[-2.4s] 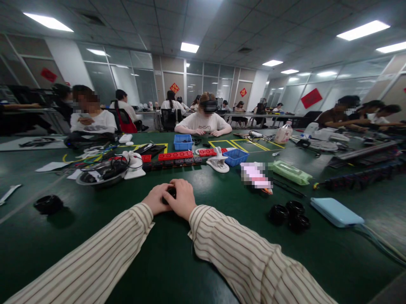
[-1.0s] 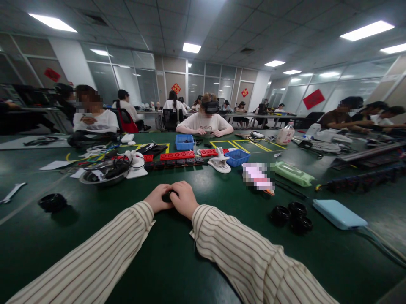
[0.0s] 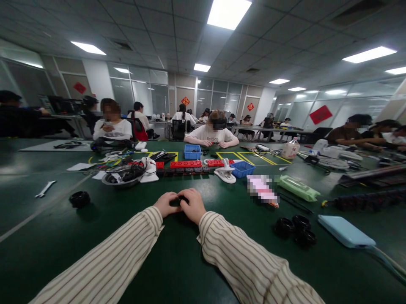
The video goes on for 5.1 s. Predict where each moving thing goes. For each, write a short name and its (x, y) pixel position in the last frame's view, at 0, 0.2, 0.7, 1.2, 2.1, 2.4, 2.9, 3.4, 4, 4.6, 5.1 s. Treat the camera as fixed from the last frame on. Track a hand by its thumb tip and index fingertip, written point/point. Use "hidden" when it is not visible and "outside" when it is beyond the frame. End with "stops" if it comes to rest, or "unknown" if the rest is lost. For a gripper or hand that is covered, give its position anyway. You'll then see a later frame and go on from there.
left hand: (181, 208)/(180, 203) (182, 212)/(182, 198) stops
right hand: (182, 200)/(178, 197) (180, 199)/(179, 191) (180, 200)/(180, 195) (179, 198)/(181, 190) (178, 197)/(180, 191) (176, 199)/(184, 191) (180, 203)/(177, 201) (175, 201)/(181, 194) (176, 203)/(177, 193) (179, 204)/(176, 201) (176, 201)/(180, 191)

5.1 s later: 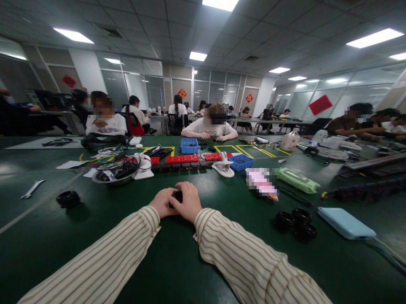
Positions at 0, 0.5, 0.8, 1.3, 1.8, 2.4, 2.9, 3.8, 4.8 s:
right hand: (171, 198)/(175, 187) (176, 201)/(171, 199) (172, 198)/(176, 184) (175, 200)/(172, 197) (171, 197)/(177, 190) (172, 197)/(175, 187) (177, 198)/(172, 197) stops

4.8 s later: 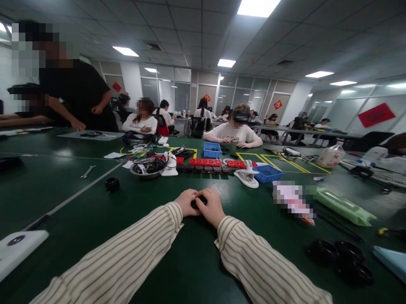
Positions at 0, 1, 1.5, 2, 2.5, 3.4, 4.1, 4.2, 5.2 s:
right hand: (198, 198)/(196, 199) (199, 201)/(195, 199) (197, 197)/(198, 189) (198, 198)/(197, 196) (197, 198)/(198, 190) (198, 202)/(194, 197) (199, 200)/(197, 197) (200, 201)/(195, 200) (198, 202)/(194, 200)

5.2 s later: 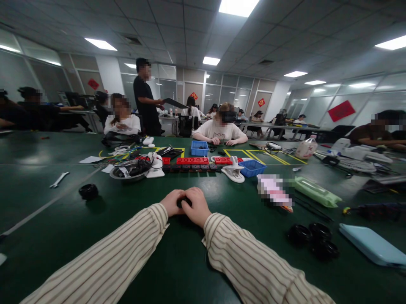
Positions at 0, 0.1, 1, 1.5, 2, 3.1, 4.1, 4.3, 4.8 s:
right hand: (184, 202)/(180, 200) (182, 200)/(182, 194) (184, 201)/(181, 195) (183, 197)/(186, 194) (185, 200)/(181, 196) (183, 198)/(185, 190) (182, 197)/(188, 192) (184, 199)/(185, 195) (181, 199)/(188, 191)

